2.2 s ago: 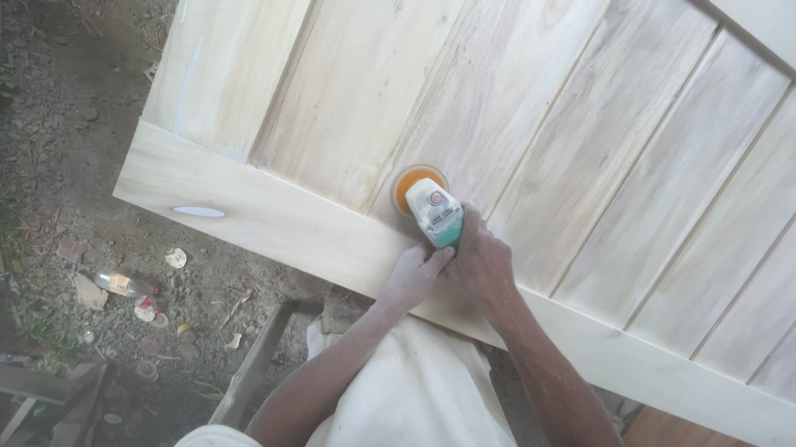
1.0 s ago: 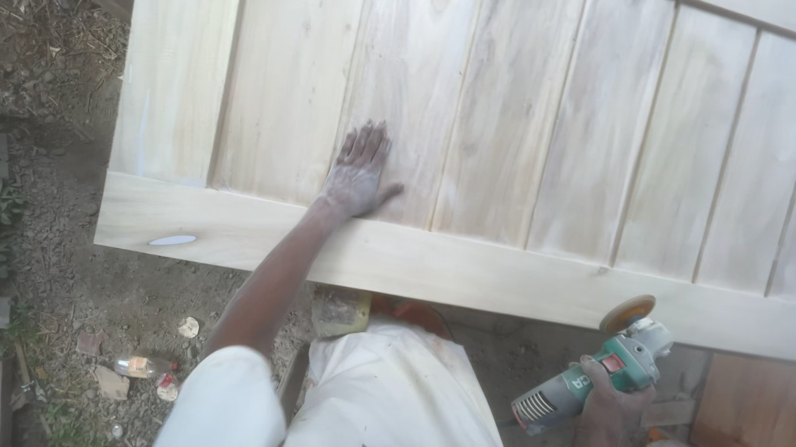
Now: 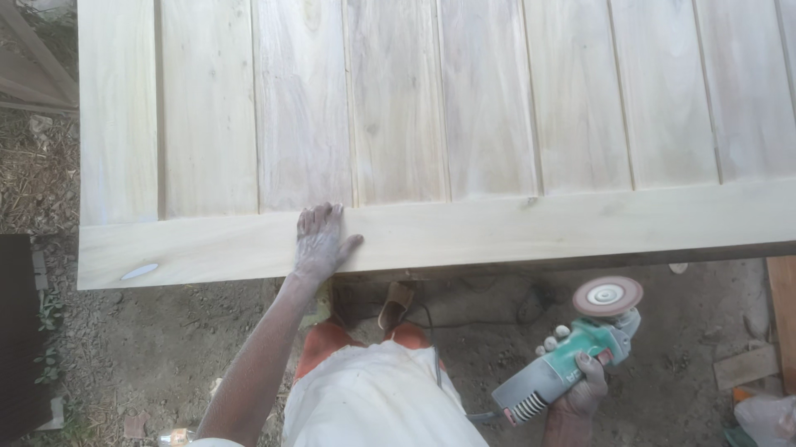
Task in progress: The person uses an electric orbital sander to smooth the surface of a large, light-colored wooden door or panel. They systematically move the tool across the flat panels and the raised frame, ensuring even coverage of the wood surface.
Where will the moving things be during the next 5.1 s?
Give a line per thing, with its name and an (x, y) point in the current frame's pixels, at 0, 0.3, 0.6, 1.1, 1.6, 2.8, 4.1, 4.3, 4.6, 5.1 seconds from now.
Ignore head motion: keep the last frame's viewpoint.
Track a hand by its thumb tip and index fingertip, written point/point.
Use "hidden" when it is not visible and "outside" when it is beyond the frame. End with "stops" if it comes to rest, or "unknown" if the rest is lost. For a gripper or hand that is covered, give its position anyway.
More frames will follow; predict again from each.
teal and white electric sander with orange disc: (576, 356) (558, 360) (472, 334) (276, 244) (248, 207) (267, 212) (304, 213) (303, 189) (296, 147) (304, 199)
left hand: (358, 240)/(336, 207) (358, 229)/(343, 201) (274, 234)/(260, 214) (191, 236)/(180, 213) (235, 242)/(266, 241) (268, 229)/(290, 235) (306, 230)/(323, 229) (310, 201)/(327, 202) (306, 162)/(327, 177) (306, 208)/(319, 201)
right hand: (581, 359)/(578, 326) (564, 366)/(559, 325) (481, 348)/(481, 308) (249, 269)/(295, 227) (245, 234)/(264, 184) (271, 240)/(281, 192) (312, 239)/(315, 189) (302, 214)/(317, 165) (282, 175)/(304, 128) (317, 228)/(324, 175)

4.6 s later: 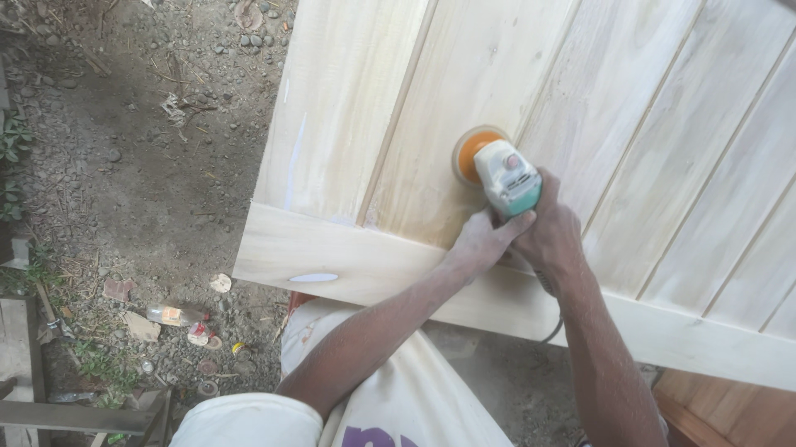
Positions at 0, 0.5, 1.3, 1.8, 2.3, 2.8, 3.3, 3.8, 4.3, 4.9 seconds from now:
teal and white electric sander with orange disc: (509, 181) (490, 238) (442, 234) (420, 237) (429, 215) (439, 185) (448, 159) (457, 126) (475, 87) (500, 41)
left hand: (529, 218)/(511, 212) (514, 270)/(505, 246) (469, 268)/(469, 273) (451, 272)/(452, 249) (459, 247)/(456, 247) (465, 215)/(462, 216) (470, 186)/(464, 195) (480, 151)/(474, 165) (497, 109)/(491, 133) (520, 65)/(503, 106)
right hand: (493, 219)/(538, 172) (492, 272)/(521, 220) (461, 271)/(472, 216) (443, 275)/(450, 219) (443, 255)/(459, 196) (446, 220)/(470, 166) (449, 197)/(480, 143) (457, 159)/(492, 109) (466, 122)/(509, 70) (484, 76)/(531, 25)

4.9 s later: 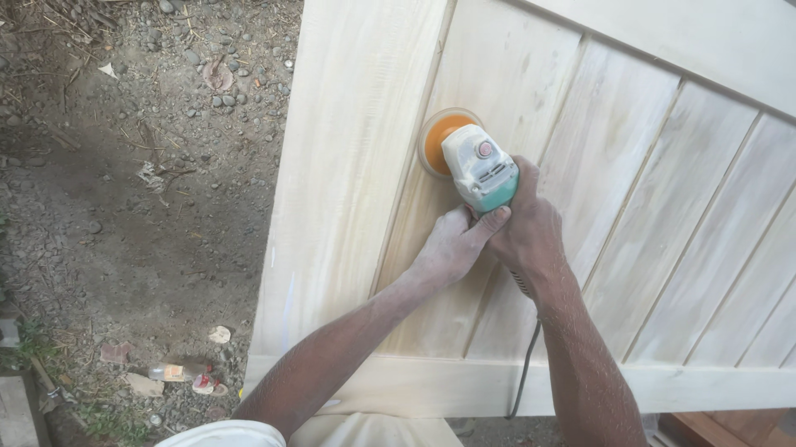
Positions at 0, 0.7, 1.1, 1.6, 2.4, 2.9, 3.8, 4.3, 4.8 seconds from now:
teal and white electric sander with orange disc: (481, 171) (501, 131) (504, 112) (519, 84) (562, 91) (591, 100) (587, 132) (543, 211) (468, 326)
left hand: (504, 211)/(489, 219) (523, 172)/(502, 193) (527, 152)/(504, 183) (543, 126)/(515, 158) (586, 129)/(553, 151) (607, 141)/(568, 162) (606, 172)/(572, 183) (562, 253)/(534, 245) (490, 370)/(482, 340)
right hand: (468, 210)/(512, 159) (482, 174)/(535, 121) (484, 156)/(540, 101) (498, 124)/(550, 77) (536, 128)/(594, 87) (560, 134)/(619, 108) (565, 166)/(621, 130) (529, 245)/(575, 209) (474, 357)/(502, 315)

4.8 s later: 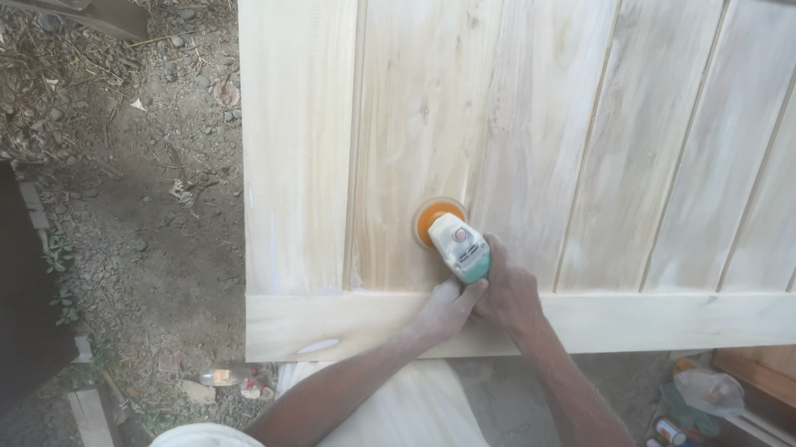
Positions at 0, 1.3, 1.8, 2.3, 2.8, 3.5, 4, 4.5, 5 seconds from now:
teal and white electric sander with orange disc: (460, 248) (443, 277) (418, 278) (396, 269) (387, 273) (477, 230) (467, 250) (458, 247) (440, 280)
left hand: (484, 282)/(479, 265) (466, 309)/(459, 320) (444, 310)/(442, 313) (419, 303)/(417, 317) (411, 304)/(412, 317) (491, 267)/(478, 269) (487, 286)/(479, 293) (479, 281)/(472, 279) (461, 313)/(456, 316)
right hand: (471, 281)/(494, 232) (456, 305)/(469, 260) (434, 309)/(446, 262) (408, 302)/(424, 254) (404, 309)/(414, 258) (472, 266)/(504, 224) (474, 281)/(495, 237) (464, 277)/(487, 235) (451, 311)/(469, 266)

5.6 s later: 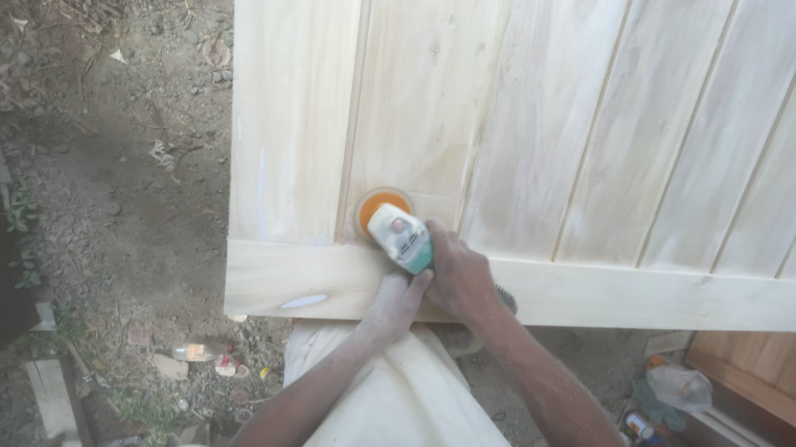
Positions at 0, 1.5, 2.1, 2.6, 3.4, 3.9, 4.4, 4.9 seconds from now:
teal and white electric sander with orange disc: (402, 240) (424, 194) (473, 76) (489, 76) (442, 257) (489, 161) outside outside
left hand: (429, 274)/(429, 277) (447, 227)/(445, 220) (494, 111)/(484, 128) (506, 113)/(501, 137) (460, 293)/(458, 300) (507, 192)/(503, 187) (560, 17)/(555, 44) outside
right hand: (425, 273)/(435, 221) (441, 232)/(457, 177) (469, 118)/(508, 66) (484, 118)/(524, 73) (457, 288)/(475, 243) (495, 200)/(522, 151) (537, 16)/outside outside

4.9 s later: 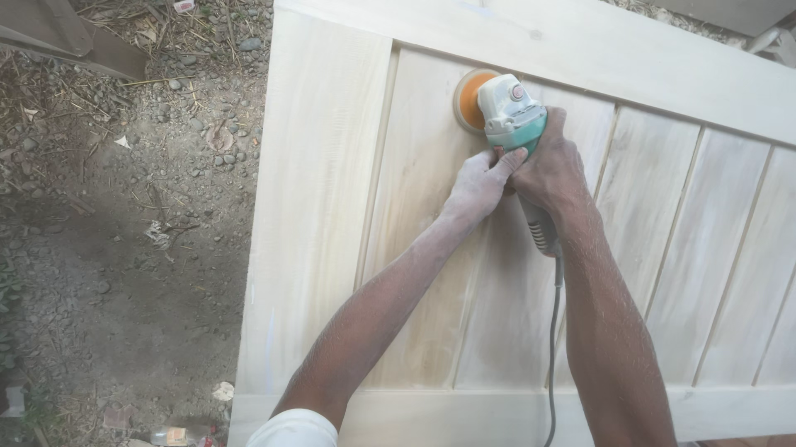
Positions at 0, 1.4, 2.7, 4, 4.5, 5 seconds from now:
teal and white electric sander with orange disc: (511, 117) (433, 204) (416, 303) (258, 386) (281, 303) (318, 172)
left hand: (521, 151)/(517, 161) (446, 246)/(448, 239) (232, 361)/(194, 335) (296, 414)/(303, 366) (328, 330)/(329, 291) (349, 200)/(366, 187)
right hand: (497, 152)/(542, 120) (434, 248)/(468, 194) (415, 342)/(443, 287) (295, 412)/(278, 355) (317, 331)/(298, 281) (329, 215)/(342, 152)

